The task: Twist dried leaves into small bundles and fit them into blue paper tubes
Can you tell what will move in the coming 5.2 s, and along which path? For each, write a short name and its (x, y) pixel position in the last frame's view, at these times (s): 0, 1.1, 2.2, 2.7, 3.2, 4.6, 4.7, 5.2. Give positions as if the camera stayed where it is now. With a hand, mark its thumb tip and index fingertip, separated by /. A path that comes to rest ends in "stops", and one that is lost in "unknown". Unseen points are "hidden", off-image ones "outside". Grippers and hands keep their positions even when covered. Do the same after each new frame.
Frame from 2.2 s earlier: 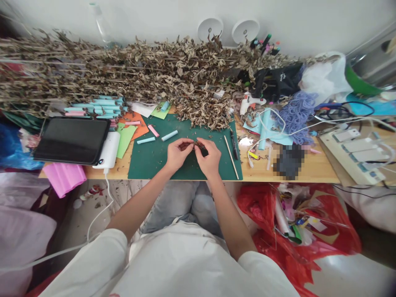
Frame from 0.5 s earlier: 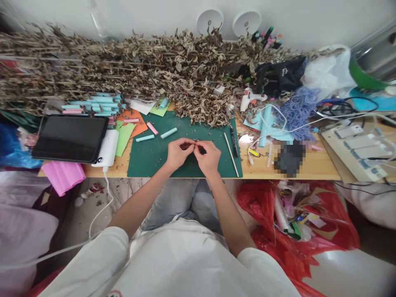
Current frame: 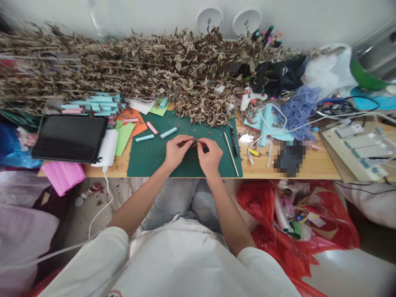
left hand: (193, 142)/(194, 139) (194, 142)/(193, 139) (191, 142)/(193, 141) (193, 150)/(195, 138) (198, 148)/(199, 137) (201, 126)/(199, 126) (198, 123)/(199, 124) (195, 120)/(197, 122)
right hand: (201, 143)/(198, 141) (200, 143)/(196, 141) (200, 143)/(197, 143) (210, 147)/(204, 137) (212, 137)/(206, 130) (214, 121)/(217, 126) (212, 121)/(215, 125) (211, 122)/(210, 129)

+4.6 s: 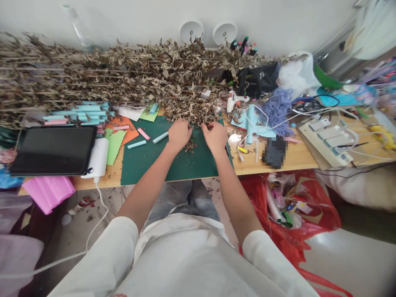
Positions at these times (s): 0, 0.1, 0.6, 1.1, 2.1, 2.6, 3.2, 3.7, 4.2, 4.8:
handful of dried leaves: (193, 121) (193, 122) (191, 123) (188, 135) (183, 142) (179, 145) (179, 147) (168, 144) (168, 140) (176, 142)
left hand: (192, 129)/(190, 130) (189, 127)/(190, 128) (186, 123)/(188, 125) (189, 138)/(189, 133) (175, 140)/(176, 138) (175, 142)/(175, 139) (183, 138)/(186, 140) (170, 137)/(171, 136) (170, 135)/(170, 133) (185, 143)/(181, 137)
right hand: (204, 124)/(207, 128) (202, 124)/(205, 128) (202, 125)/(201, 131) (186, 139)/(185, 143) (199, 141)/(199, 135) (186, 149)/(185, 145) (181, 144)/(179, 139) (184, 135)/(187, 137) (184, 137)/(183, 140) (186, 130)/(184, 131)

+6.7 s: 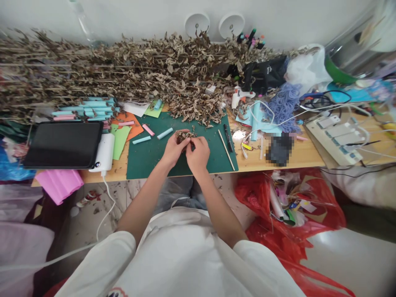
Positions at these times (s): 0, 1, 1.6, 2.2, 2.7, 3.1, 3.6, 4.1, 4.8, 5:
handful of dried leaves: (184, 139) (175, 136) (175, 138) (187, 137) (187, 139) (185, 140) (186, 141) (183, 139) (181, 142) (183, 143)
left hand: (190, 139)/(188, 132) (180, 134)/(177, 130) (181, 134)/(177, 127) (190, 139)/(186, 126) (184, 136)/(189, 129) (187, 139)/(188, 129) (189, 141)/(191, 133) (188, 140)/(183, 129) (189, 140)/(188, 136) (189, 141)/(189, 139)
right hand: (190, 142)/(187, 142) (196, 127)/(193, 128) (197, 127)/(192, 127) (185, 137)/(186, 130) (188, 138)/(187, 136) (188, 139)/(187, 137) (192, 139)/(189, 137) (192, 138)/(189, 137) stops

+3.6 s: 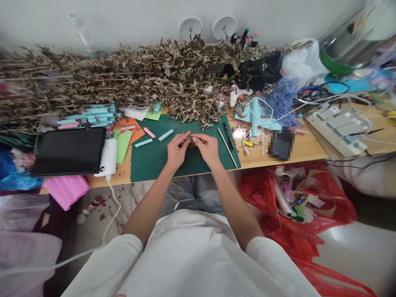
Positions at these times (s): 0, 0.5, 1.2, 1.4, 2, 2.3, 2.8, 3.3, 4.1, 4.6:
left hand: (190, 140)/(192, 132) (189, 139)/(184, 129) (190, 139)/(189, 136) (190, 140)/(190, 138) (191, 140)/(192, 138) (191, 141)/(190, 138) (193, 142)/(192, 140) (192, 143)/(192, 141) (190, 145)/(192, 143) (188, 141)/(189, 138)

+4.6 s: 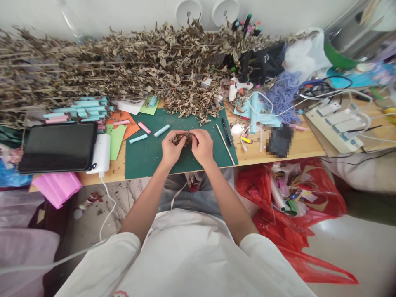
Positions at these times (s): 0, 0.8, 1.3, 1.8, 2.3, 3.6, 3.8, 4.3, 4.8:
right hand: (194, 136)/(188, 134) (185, 136)/(185, 136) (189, 136)/(185, 134) (189, 136)/(187, 135) (189, 137)/(187, 136) (192, 137)/(189, 138) (192, 137)/(189, 139) (192, 140)/(187, 140) (195, 136)/(191, 137)

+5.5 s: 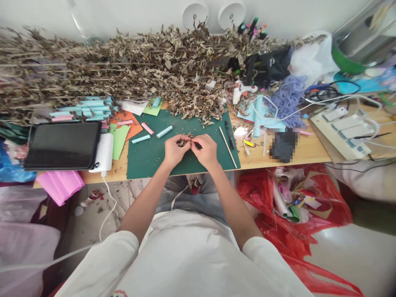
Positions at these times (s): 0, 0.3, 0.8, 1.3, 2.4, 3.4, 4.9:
right hand: (193, 142)/(190, 144) (193, 141)/(191, 144) (197, 137)/(194, 139) (192, 141)/(188, 138) (197, 137)/(194, 136) (193, 142)/(189, 143) (198, 136)/(194, 137)

